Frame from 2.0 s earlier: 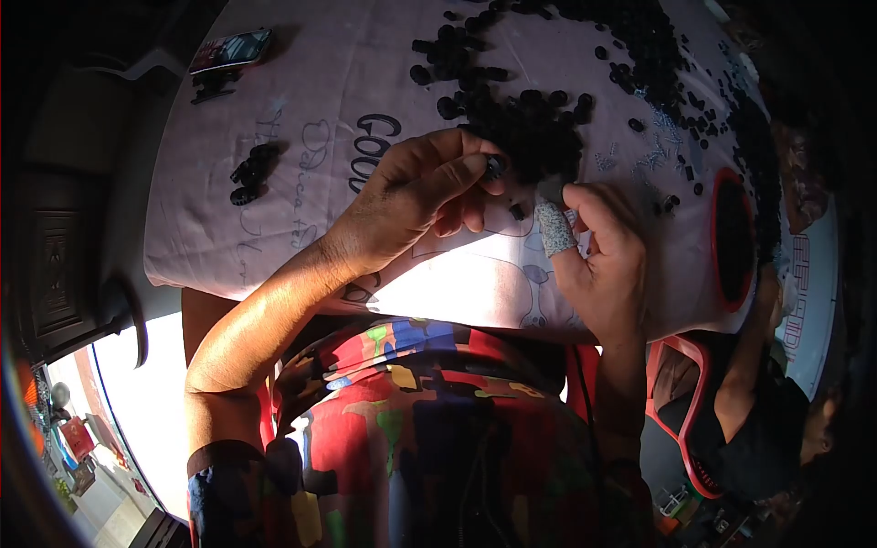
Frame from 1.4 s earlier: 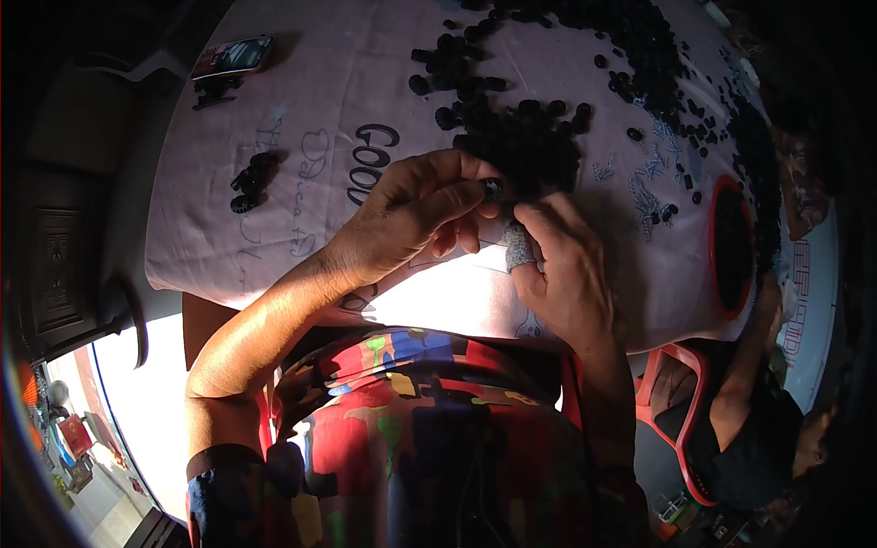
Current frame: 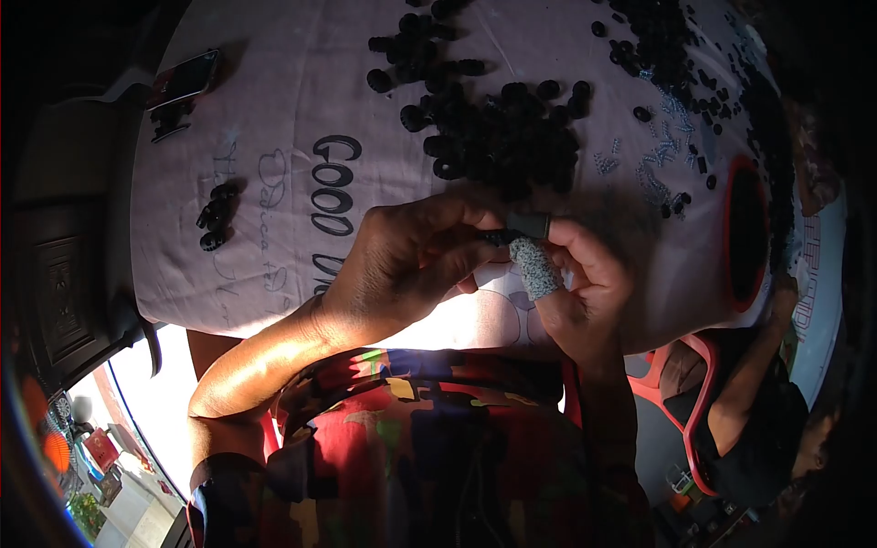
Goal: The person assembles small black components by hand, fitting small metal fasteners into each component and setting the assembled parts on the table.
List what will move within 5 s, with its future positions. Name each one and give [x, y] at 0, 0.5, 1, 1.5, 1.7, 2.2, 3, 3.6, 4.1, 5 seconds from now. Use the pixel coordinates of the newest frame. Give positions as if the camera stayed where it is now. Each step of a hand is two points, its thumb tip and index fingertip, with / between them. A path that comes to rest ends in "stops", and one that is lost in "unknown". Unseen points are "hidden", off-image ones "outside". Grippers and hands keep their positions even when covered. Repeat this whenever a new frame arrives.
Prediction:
black plastic wheel component: [493, 238] [498, 238] [503, 237] [503, 241] [502, 238] [497, 232] [488, 226] [486, 226] stops
small black plastic cap: [510, 237] [514, 238] [519, 236] [518, 242] [514, 241] [506, 236] [497, 228] [495, 228] [499, 224] hidden
left hand: [487, 253]/[498, 228] [493, 252]/[505, 237] [499, 250]/[497, 259] [504, 256]/[510, 244] [503, 255]/[505, 245] [495, 242]/[503, 235] [485, 241]/[499, 227] [485, 240]/[498, 231] [483, 237]/[491, 226] [485, 235]/[500, 232]
right hand: [519, 257]/[528, 237] [519, 258]/[533, 240] [525, 254]/[537, 241] [529, 259]/[531, 239] [519, 261]/[533, 243] [523, 255]/[533, 230] [516, 249]/[518, 225] [518, 245]/[521, 224] [519, 250]/[514, 208] [478, 251]/[502, 195]

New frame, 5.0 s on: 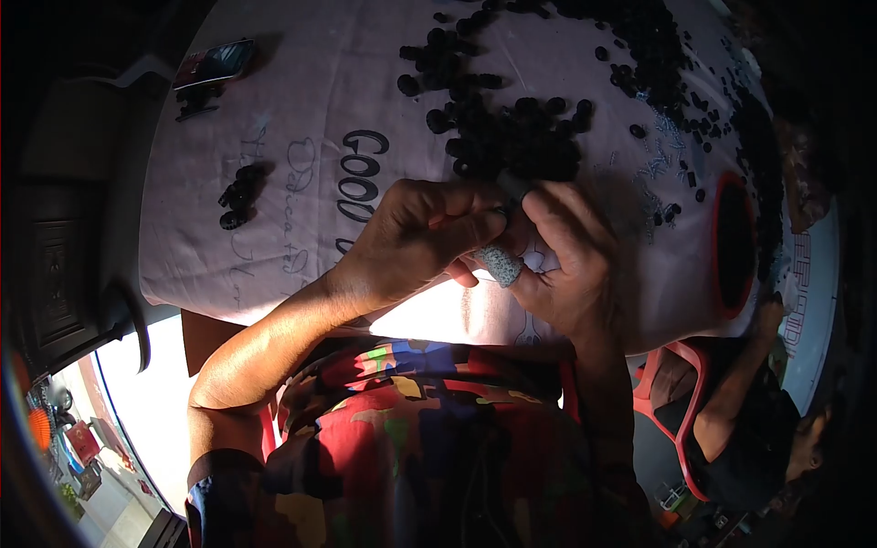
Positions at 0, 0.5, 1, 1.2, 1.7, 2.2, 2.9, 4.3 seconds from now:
left hand: [505, 221]/[514, 224] [499, 223]/[508, 231] [496, 226]/[508, 242] [495, 221]/[508, 243] [459, 204]/[470, 206] [255, 194]/[261, 164] [257, 196]/[266, 158] [460, 230]/[474, 206]
right hand: [493, 242]/[519, 189] [499, 239]/[523, 192] [510, 235]/[525, 196] [510, 235]/[523, 199] [500, 256]/[521, 219] [544, 226]/[538, 193] [580, 238]/[577, 204] [580, 251]/[575, 215]

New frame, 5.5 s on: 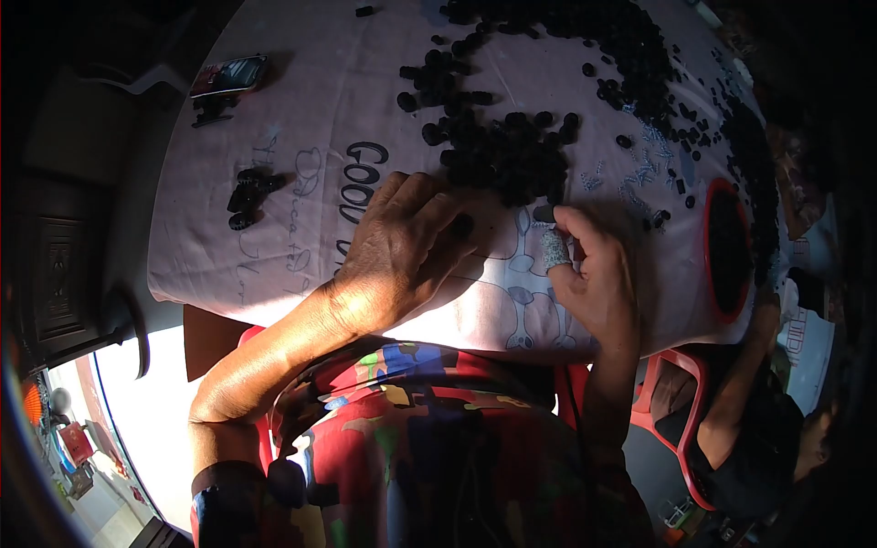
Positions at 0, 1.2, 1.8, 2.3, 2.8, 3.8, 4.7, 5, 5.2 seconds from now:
black plastic wheel component: [462, 225] [465, 227] [462, 228] [467, 234] [471, 240] [469, 245] [449, 237] stops
small metal pin: hidden hidden hidden [494, 240] [488, 247] [471, 245] [451, 236] stops
left hand: [468, 252]/[473, 230] [468, 213]/[469, 200] [456, 246]/[469, 214] [476, 253]/[471, 226] [465, 244]/[463, 237] [461, 251]/[468, 244] [443, 244]/[448, 232] [448, 242]/[456, 229] [446, 240]/[455, 227]
right hand: [558, 258]/[555, 218] [531, 247]/[530, 219] [546, 241]/[536, 208] [514, 260]/[516, 237] [511, 268]/[512, 243] [506, 267]/[508, 242] [508, 244]/[500, 209] [500, 247]/[488, 218] [502, 247]/[489, 213]

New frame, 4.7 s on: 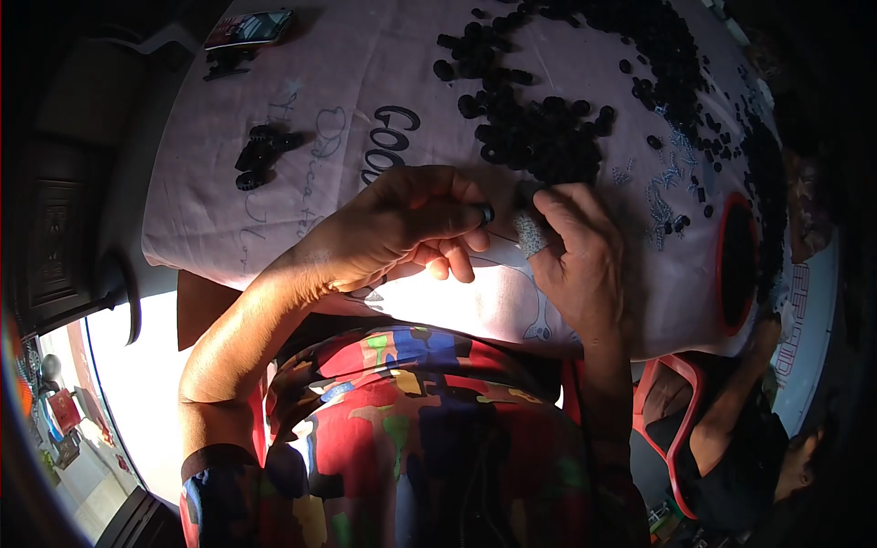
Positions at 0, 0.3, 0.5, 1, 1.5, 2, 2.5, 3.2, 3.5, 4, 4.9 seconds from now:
small black plastic cap: hidden [511, 196] [511, 196] [511, 196] [511, 196] [523, 204] [507, 223] [508, 222] [512, 220] [513, 222] [511, 231]
left hand: [480, 222]/[482, 210] [485, 221]/[491, 208] [483, 218]/[490, 206] [484, 216]/[487, 204] [483, 214]/[488, 199] [484, 214]/[487, 201] [488, 223]/[492, 212] [488, 223]/[500, 212] [490, 221]/[498, 209] [490, 227]/[497, 212] [497, 239]/[503, 237]
right hand: [539, 230]/[537, 193] [531, 232]/[524, 200] [532, 232]/[525, 196] [530, 233]/[524, 195] [527, 228]/[527, 194] [528, 233]/[533, 197] [511, 248]/[526, 209] [519, 251]/[526, 207] [523, 242]/[529, 213] [534, 245]/[525, 223] [523, 248]/[523, 226]

